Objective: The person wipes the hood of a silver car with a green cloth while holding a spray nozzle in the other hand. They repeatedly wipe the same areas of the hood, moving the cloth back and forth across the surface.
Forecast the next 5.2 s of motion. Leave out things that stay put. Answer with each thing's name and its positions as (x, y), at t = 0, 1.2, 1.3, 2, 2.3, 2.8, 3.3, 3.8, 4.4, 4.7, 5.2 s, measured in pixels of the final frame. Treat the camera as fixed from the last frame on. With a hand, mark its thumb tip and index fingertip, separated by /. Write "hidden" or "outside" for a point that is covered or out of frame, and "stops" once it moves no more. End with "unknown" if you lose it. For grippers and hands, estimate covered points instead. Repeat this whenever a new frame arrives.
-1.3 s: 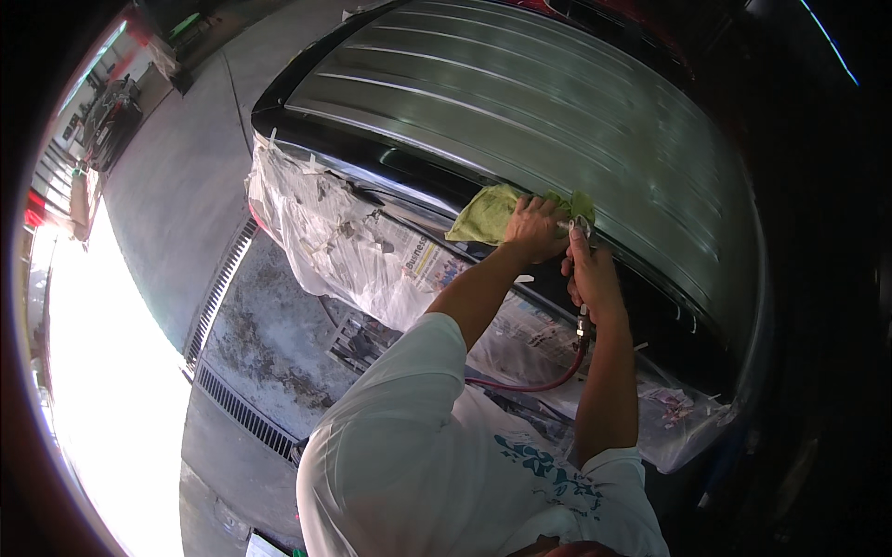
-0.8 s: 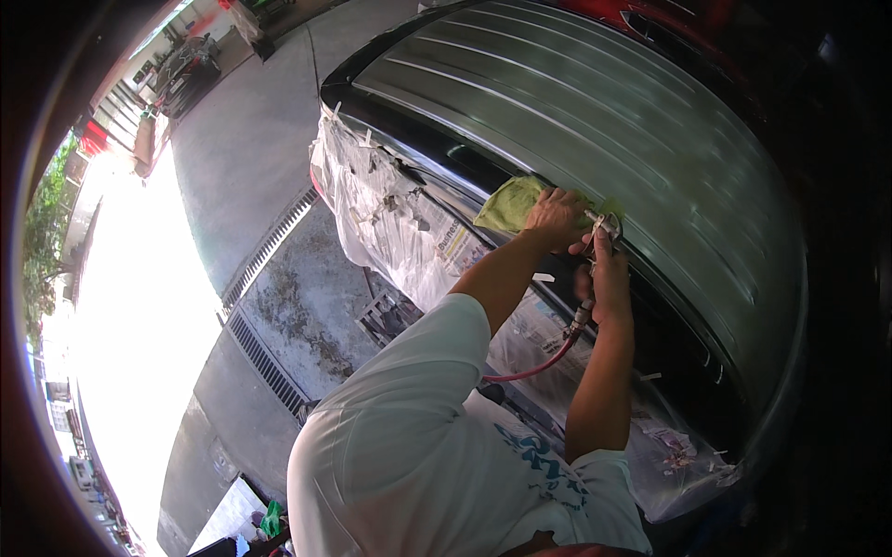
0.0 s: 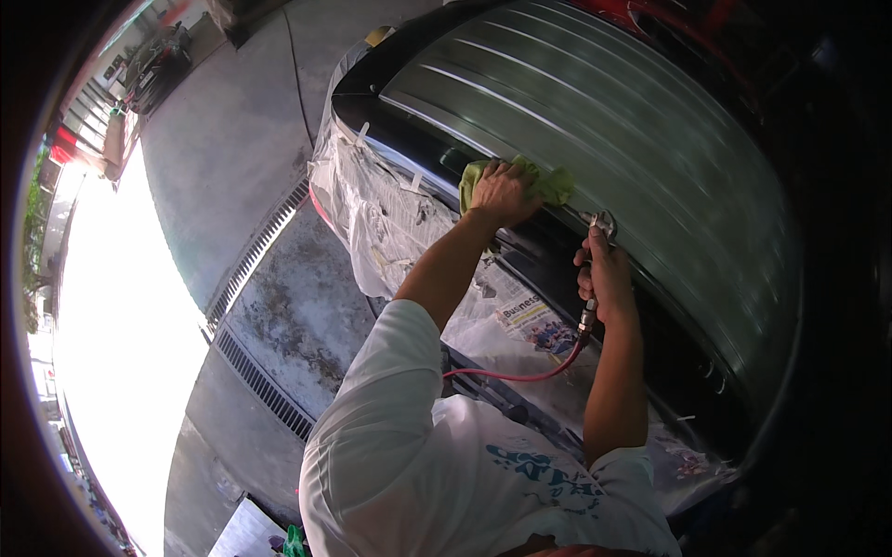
green cloth: (519, 181) (372, 118) (376, 121) (440, 154) (405, 131) (496, 177) (517, 197) (524, 202) (556, 231) (541, 224) (520, 202)
metal spray nozzle with red hose: (599, 244) (477, 162) (482, 158) (512, 185) (574, 227) (588, 253) (635, 268) (640, 265) (664, 286) (655, 315) (672, 323)
left hand: (540, 200)/(533, 178) (403, 108)/(398, 106) (407, 113)/(404, 107) (492, 174)/(489, 156) (456, 132)/(443, 120) (541, 184)/(538, 171) (563, 195)/(557, 189) (578, 206)/(571, 193) (622, 266)/(609, 235) (610, 247)/(589, 219) (583, 220)/(574, 195)
right hand: (595, 227)/(586, 249) (468, 139)/(469, 170) (477, 135)/(473, 168) (508, 161)/(502, 196) (578, 203)/(564, 232) (589, 230)/(573, 258) (631, 250)/(623, 276) (625, 250)/(628, 279) (655, 268)/(646, 283) (654, 300)/(646, 309) (672, 307)/(662, 312)

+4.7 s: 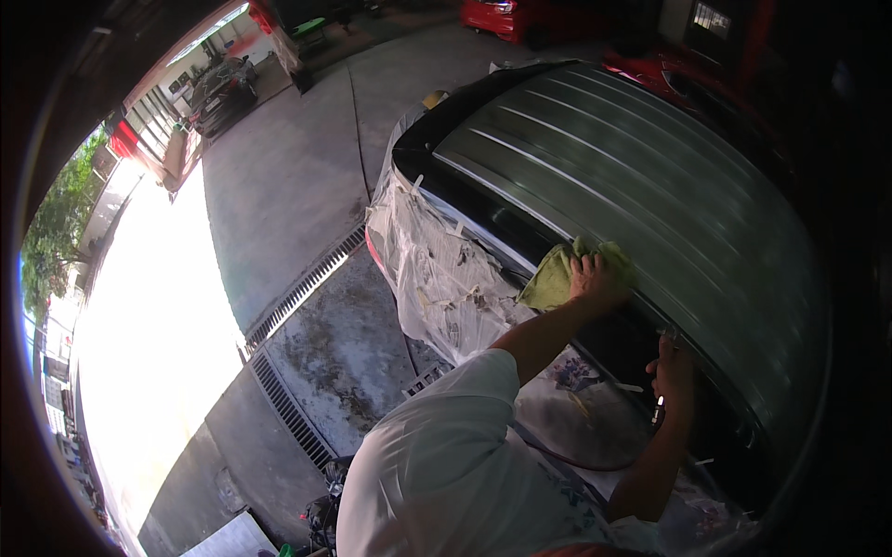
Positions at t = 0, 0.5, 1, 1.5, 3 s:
green cloth: (569, 272) (551, 251) (573, 283) (610, 369) (641, 396)
metal spray nozzle with red hose: (669, 351) (685, 357) (657, 368) (658, 403) (659, 407)
left hand: (630, 291)/(612, 267) (605, 267)/(597, 245) (643, 302)/(640, 283) (648, 348)/(644, 343) (471, 403)/(475, 391)
right hand: (666, 335)/(662, 347) (683, 340)/(676, 348) (652, 360)/(645, 365) (654, 391)/(650, 388) (650, 390)/(657, 382)

